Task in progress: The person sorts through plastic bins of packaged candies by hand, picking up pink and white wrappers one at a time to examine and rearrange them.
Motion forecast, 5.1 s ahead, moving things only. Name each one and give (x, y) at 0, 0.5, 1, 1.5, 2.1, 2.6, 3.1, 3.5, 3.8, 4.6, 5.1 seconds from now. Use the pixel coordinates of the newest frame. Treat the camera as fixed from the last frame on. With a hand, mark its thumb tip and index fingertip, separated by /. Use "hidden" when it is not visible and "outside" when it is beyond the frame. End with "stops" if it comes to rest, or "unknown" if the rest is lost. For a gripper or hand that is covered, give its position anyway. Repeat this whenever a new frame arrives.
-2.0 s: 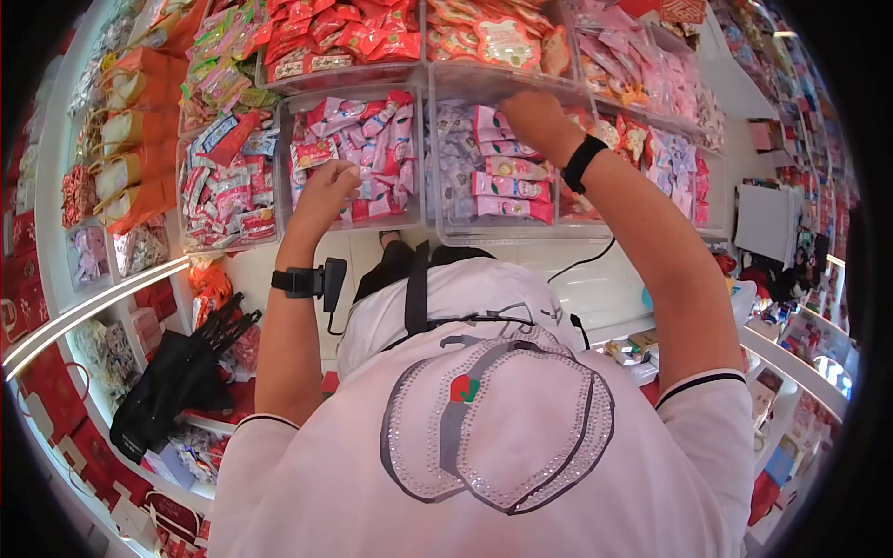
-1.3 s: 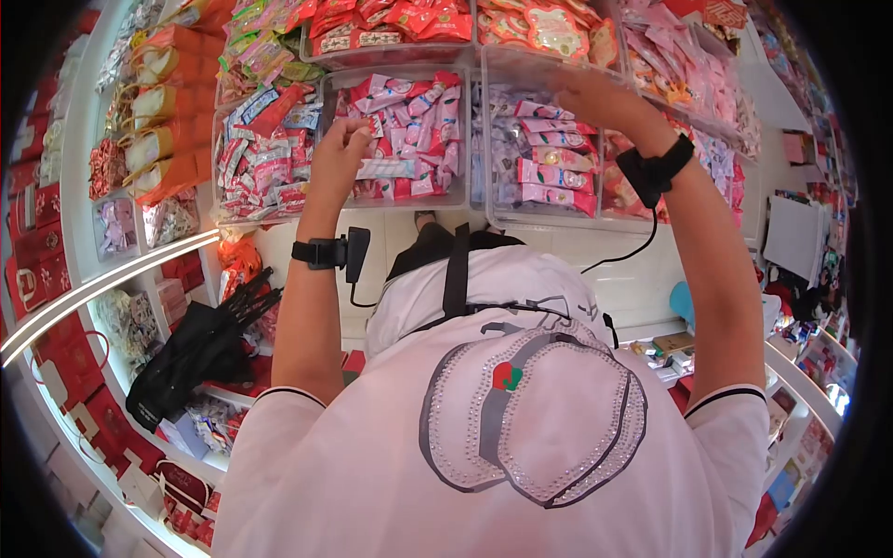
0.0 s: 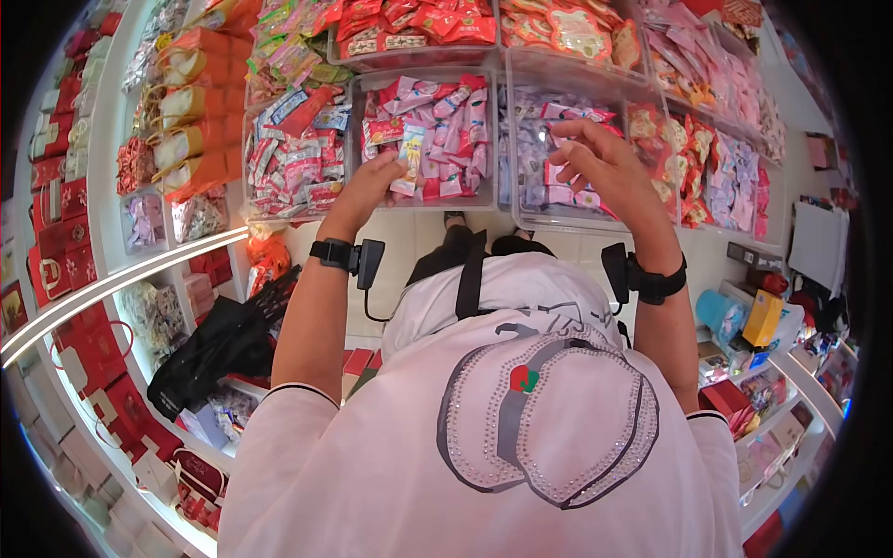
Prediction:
yellow, white and blue candy packet: (409, 159) (420, 160) (422, 174) stops
pink candy packet with blue label: hidden hidden (404, 94) (461, 86) (556, 130) (561, 130) (561, 115) (568, 80) (564, 95) (565, 106) (563, 108)
left hand: (404, 162)/(411, 173) (406, 166)/(391, 169) (415, 109)/(408, 92) (452, 122)/(439, 93) (530, 137)/(521, 130) (538, 131)/(530, 125) (556, 111)/(543, 101) (482, 94)/(478, 90) (448, 122)/(448, 118) (457, 121)/(450, 122) (470, 122)/(458, 105)
right hand: (569, 146)/(557, 136) (576, 147)/(566, 136) (588, 153)/(576, 138) (571, 133)/(556, 122) (580, 119)/(562, 120) (587, 126)/(575, 120) (586, 125)/(581, 97) (602, 93)/(598, 77) (593, 98)/(589, 92) (596, 112)/(591, 106) (585, 130)/(580, 122)

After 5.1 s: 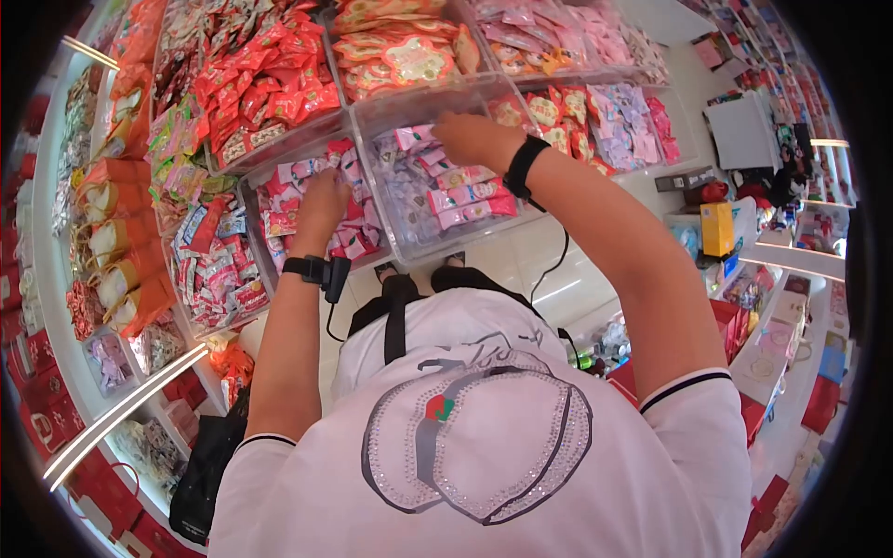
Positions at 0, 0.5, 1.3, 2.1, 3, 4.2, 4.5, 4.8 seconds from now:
pink candy packet with red ends: hidden (339, 159) (309, 188) (432, 168) (438, 224) (434, 221) (443, 239) (442, 230)
pink candy packet with red ends: hidden hidden hidden hidden (334, 161) (334, 162) (308, 168) (279, 164)
left hand: (349, 184)/(334, 173) (359, 189)/(338, 177) (304, 183)/(313, 198) (439, 183)/(425, 160) (327, 212)/(317, 201) (332, 184)/(317, 170) (319, 179)/(305, 174) (293, 171)/(290, 178)
right hand: (450, 148)/(444, 142) (450, 144)/(445, 139) (402, 148)/(396, 145) (450, 174)/(439, 162) (468, 210)/(460, 207) (441, 224)/(445, 228) (444, 234)/(452, 234) (433, 167)/(427, 171)

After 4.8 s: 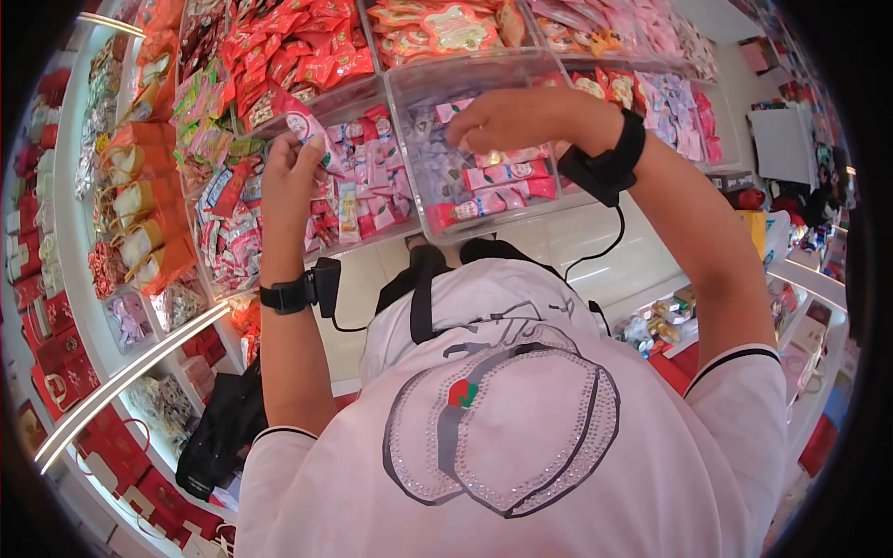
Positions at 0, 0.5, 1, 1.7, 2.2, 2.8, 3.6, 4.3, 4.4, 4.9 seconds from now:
pink candy packet with red ends: (306, 130) (513, 94) (482, 157) (468, 178) stops
left hand: (320, 138)/(317, 145) (494, 122)/(493, 94) (466, 165)/(468, 160) (492, 148)/(483, 138) (485, 104)/(477, 101) (471, 120)/(452, 111) (326, 134)/(315, 130) (383, 156)/(364, 152) (385, 156)/(365, 155) (331, 170)/(328, 166)
right hand: (470, 142)/(463, 145) (571, 129)/(554, 115) (603, 139)/(592, 121) (605, 148)/(594, 137) (594, 158)/(588, 146) (594, 162)/(587, 148) (583, 144)/(575, 132) (503, 168)/(498, 156) (501, 168)/(497, 156) (457, 124)/(447, 113)

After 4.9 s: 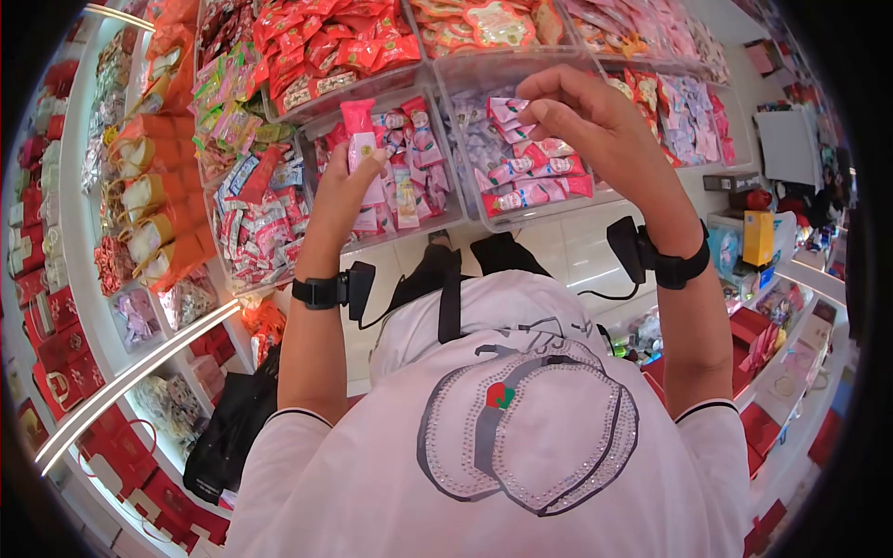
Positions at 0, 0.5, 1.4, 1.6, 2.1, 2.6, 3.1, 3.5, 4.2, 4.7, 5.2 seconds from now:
pink and white candy packet: (361, 144) (443, 101) (479, 90) (479, 97) (481, 110) stops
pink candy packet with green logo: hidden (430, 107) (373, 145) (376, 152) (385, 151) (382, 162) (368, 149) (430, 86) (518, 65) (480, 96) (486, 100)
left hand: (380, 154)/(373, 151) (459, 145)/(422, 91) (387, 150)/(379, 142) (387, 158)/(373, 147) (399, 158)/(387, 141) (393, 167)/(389, 158) (376, 154)/(377, 151) (439, 98)/(426, 71) (370, 154)/(365, 141) (368, 176)/(368, 167) (376, 181)/(376, 174)
right hand: (538, 109)/(522, 99) (439, 134)/(442, 136) (504, 83)/(496, 75) (498, 85)/(495, 86) (508, 101)/(497, 95) (508, 100)/(503, 101) (504, 87)/(501, 82) (477, 66)/(475, 74) (519, 44)/(517, 35) (483, 84)/(473, 75) (517, 92)/(514, 89)

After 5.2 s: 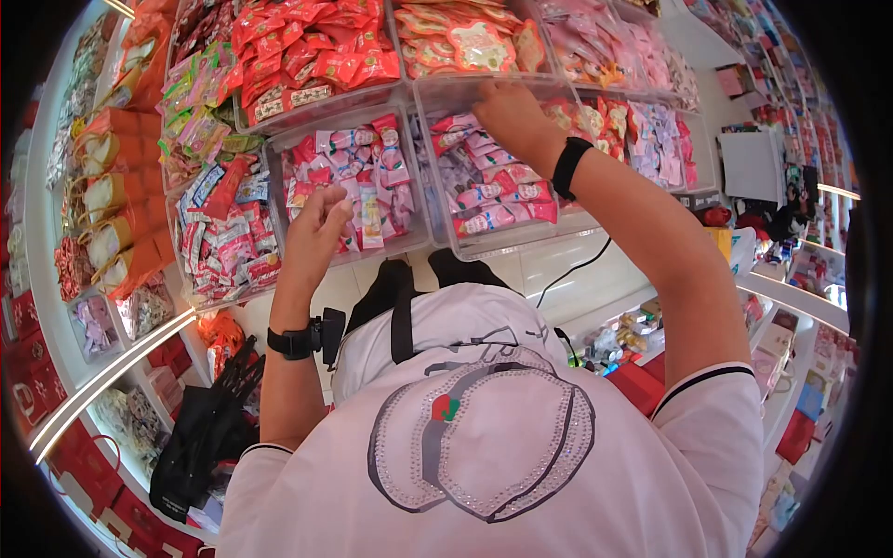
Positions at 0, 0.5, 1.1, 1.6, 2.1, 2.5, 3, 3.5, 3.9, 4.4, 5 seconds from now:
pink and white candy packet: hidden hidden hidden hidden (376, 196) (436, 156) (505, 115) (479, 159) (474, 174) (476, 180) (475, 185)
pink candy packet with blue label: hidden hidden (391, 151) (391, 141) (361, 160) (396, 129) (395, 115) (366, 141) (365, 144) (380, 140) (387, 141)
left hand: (347, 204)/(346, 195) (346, 213)/(346, 204) (338, 149)/(326, 131) (405, 157)/(375, 155) (376, 179)/(374, 180) (414, 147)/(423, 146) (408, 131)/(418, 126) (376, 157)/(384, 154) (373, 161)/(382, 158) (387, 158)/(393, 156) (395, 159)/(403, 160)
right hand: (492, 117)/(489, 114) (483, 124)/(476, 115) (480, 127)/(477, 109) (521, 163)/(518, 155) (533, 150)/(524, 146) (452, 162)/(441, 159) (522, 125)/(522, 129) (484, 157)/(485, 155) (478, 174)/(480, 175) (496, 171)/(487, 172) (485, 168)/(473, 168)

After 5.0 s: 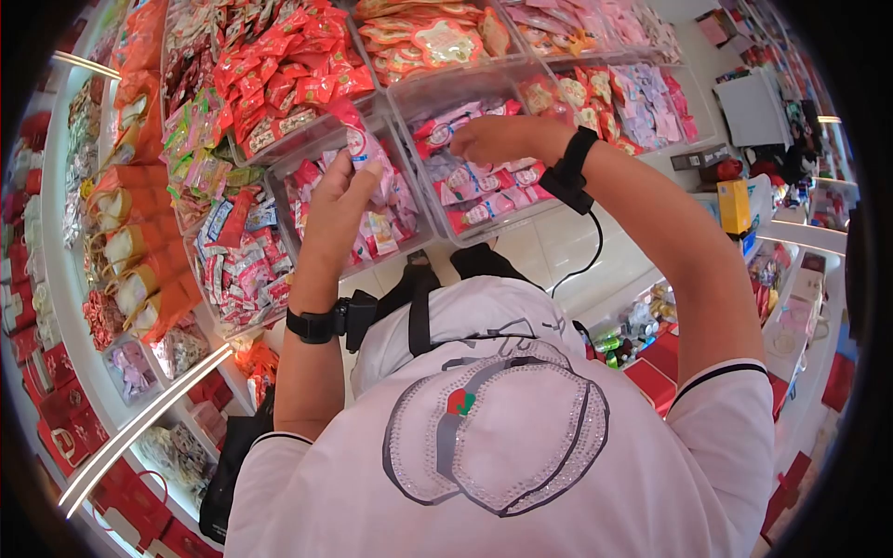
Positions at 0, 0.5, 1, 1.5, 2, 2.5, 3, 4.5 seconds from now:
pink candy packet with blue label: (360, 146) (431, 106) (455, 88) (446, 136) (448, 140) (444, 140) (443, 137) hidden
left hand: (375, 162)/(384, 162) (445, 136)/(437, 145) (439, 158)/(417, 137) (348, 200)/(346, 195) (348, 203)/(349, 200) (349, 209)/(351, 208) (356, 197)/(354, 199) (407, 160)/(407, 156)
right hand: (471, 156)/(461, 159) (442, 123)/(443, 137) (463, 85)/(463, 96) (473, 129)/(469, 123) (470, 146)/(466, 144) (459, 143)/(454, 142) (456, 142)/(450, 139) (427, 162)/(430, 163)

